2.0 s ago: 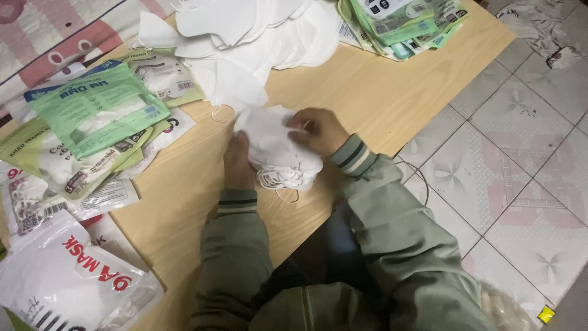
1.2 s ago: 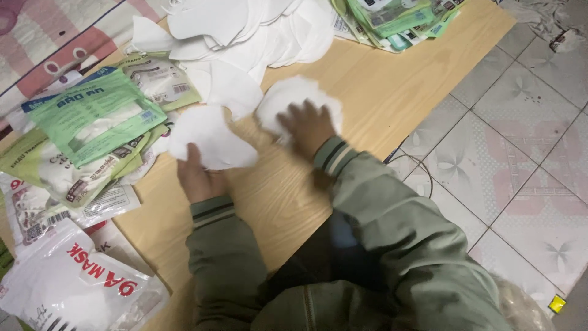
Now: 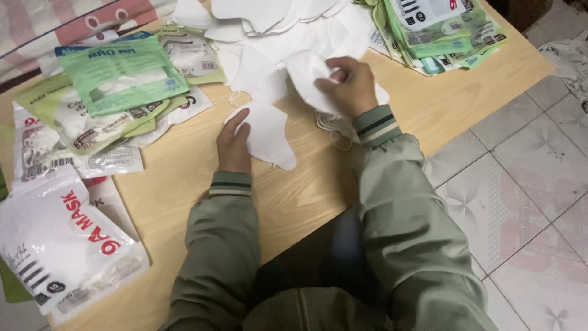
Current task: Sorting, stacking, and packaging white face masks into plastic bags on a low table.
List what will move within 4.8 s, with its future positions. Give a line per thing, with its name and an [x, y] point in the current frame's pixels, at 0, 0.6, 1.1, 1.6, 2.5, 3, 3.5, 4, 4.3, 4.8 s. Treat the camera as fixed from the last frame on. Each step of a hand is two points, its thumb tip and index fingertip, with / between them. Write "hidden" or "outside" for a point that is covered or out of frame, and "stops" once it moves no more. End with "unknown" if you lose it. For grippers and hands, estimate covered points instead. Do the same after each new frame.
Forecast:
left hand: [246, 125]/[246, 111] [244, 126]/[229, 108] [243, 127]/[242, 113] [247, 127]/[238, 115] [239, 114]/[248, 115] [247, 128]/[225, 109] [245, 127]/[239, 114] [253, 126]/[242, 115] [252, 130]/[235, 107] [251, 130]/[246, 115]
right hand: [319, 81]/[325, 65] [324, 82]/[323, 69] [351, 89]/[351, 82] [267, 151]/[270, 135] [301, 118]/[295, 112] [320, 107]/[321, 98] [348, 91]/[343, 86] [275, 149]/[270, 141] [346, 105]/[343, 91] [353, 94]/[355, 89]

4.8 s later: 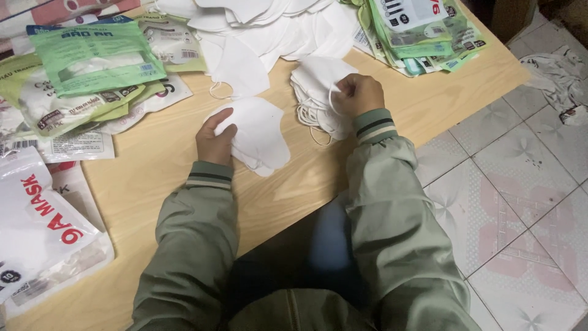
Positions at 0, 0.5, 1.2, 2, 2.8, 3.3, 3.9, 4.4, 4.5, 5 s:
left hand: [232, 124]/[228, 109] [232, 113]/[229, 110] [231, 124]/[228, 110] [235, 123]/[218, 103] [218, 100]/[232, 109] [235, 123]/[214, 101] [214, 105]/[233, 110] [238, 124]/[210, 100] [238, 124]/[226, 104] [225, 106]/[230, 108]
right hand: [337, 92]/[339, 88] [258, 142]/[256, 135] [337, 90]/[335, 86] [297, 100]/[292, 92] [266, 132]/[261, 127] [326, 106]/[327, 97] [280, 119]/[275, 110] [337, 102]/[336, 93] [340, 100]/[339, 95] [271, 131]/[265, 123]

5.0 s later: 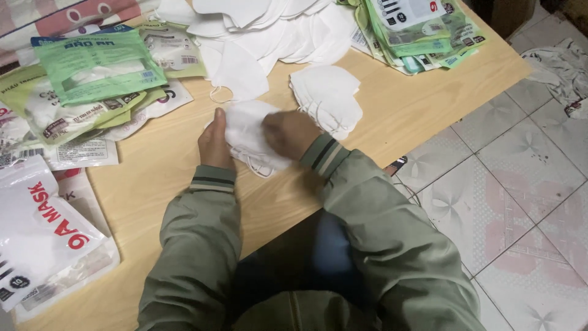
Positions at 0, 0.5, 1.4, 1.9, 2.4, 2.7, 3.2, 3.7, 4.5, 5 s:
bundle of folded white masks: [252, 135] [253, 138] [233, 122] [220, 116] [225, 120] [239, 117] [227, 115] [233, 118] [235, 116] [243, 116]
left hand: [222, 109]/[228, 111] [237, 128]/[233, 114] [206, 119]/[211, 106] [185, 117]/[205, 105] [194, 115]/[204, 96] [210, 106]/[225, 93] [202, 117]/[208, 116] [208, 115]/[227, 108] [236, 109]/[243, 107] [236, 108]/[249, 103]
right hand: [268, 132]/[263, 125] [267, 121]/[251, 94] [236, 134]/[240, 120] [225, 144]/[240, 118] [240, 140]/[241, 100] [242, 131]/[246, 110] [236, 139]/[243, 108] [246, 134]/[241, 120] [284, 104]/[279, 95] [278, 113]/[272, 92]

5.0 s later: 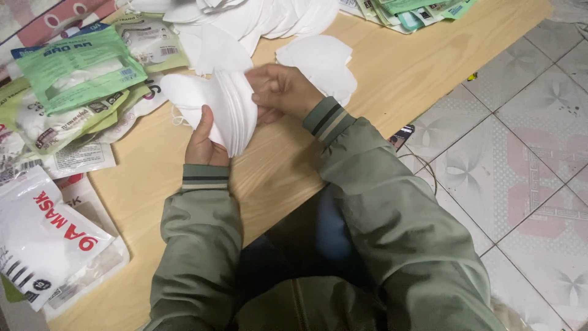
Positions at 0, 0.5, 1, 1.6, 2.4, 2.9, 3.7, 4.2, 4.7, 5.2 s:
right hand: [252, 100]/[244, 78] [242, 108]/[239, 100] [243, 94]/[235, 70] [241, 99]/[238, 89] [243, 102]/[235, 90] [242, 88]/[232, 82] [241, 97]/[233, 84] [241, 93]/[230, 83] [241, 99]/[231, 85] [239, 95]/[229, 80]

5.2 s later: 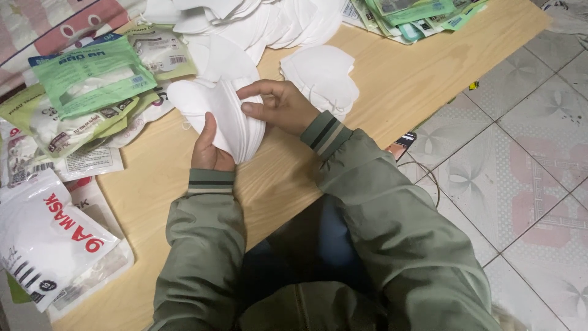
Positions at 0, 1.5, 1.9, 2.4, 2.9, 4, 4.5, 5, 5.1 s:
bundle of folded white masks: [221, 115] [224, 115] [225, 114] [227, 108] [227, 109] [109, 111] [246, 81] [296, 59] [296, 58]
yellow-green clear mask pouch: hidden hidden hidden hidden hidden [234, 147] [252, 169] [255, 146] [253, 149]
left hand: [207, 109]/[228, 96] [210, 106]/[233, 95] [212, 104]/[232, 93] [230, 122]/[220, 112] [235, 121]/[227, 111] [134, 120]/[115, 127] [272, 116]/[249, 102] [272, 186]/[268, 158] [259, 193]/[257, 165]
right hand: [245, 102]/[236, 88] [243, 105]/[238, 88] [253, 95]/[248, 66] [287, 70]/[276, 59] [371, 38]/[368, 27] [236, 102]/[229, 78] [264, 76]/[294, 64] [300, 63]/[311, 47] [301, 63]/[312, 46]

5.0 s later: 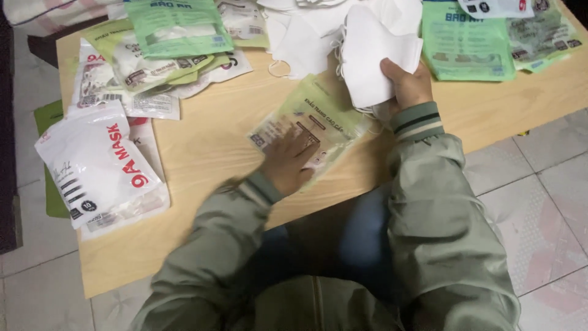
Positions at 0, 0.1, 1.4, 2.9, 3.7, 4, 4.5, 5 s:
stack of white face masks: [394, 81] [394, 81] [394, 81] [394, 81] [394, 81] [394, 81] [394, 81] [382, 83]
bundle of folded white masks: [377, 57] [377, 56] [339, 79] [278, 126] [244, 150] [76, 125] [143, 43] [154, 16]
yellow-green clear mask pouch: [311, 129] [309, 131] [255, 126] [266, 110] [242, 141] [71, 108] [144, 38] [154, 14]
left hand: [314, 171]/[317, 144] [302, 174]/[306, 147] [276, 149]/[281, 137] [292, 128]/[290, 118] [224, 149]/[215, 137] [61, 134]/[82, 134] [123, 42]/[144, 51] [310, 99]/[313, 93]
right hand: [382, 62]/[393, 49] [383, 61]/[394, 48] [355, 82]/[349, 63] [283, 136]/[281, 121] [307, 99]/[305, 93] [315, 98]/[312, 91] [322, 100]/[319, 96] [391, 84]/[414, 72]

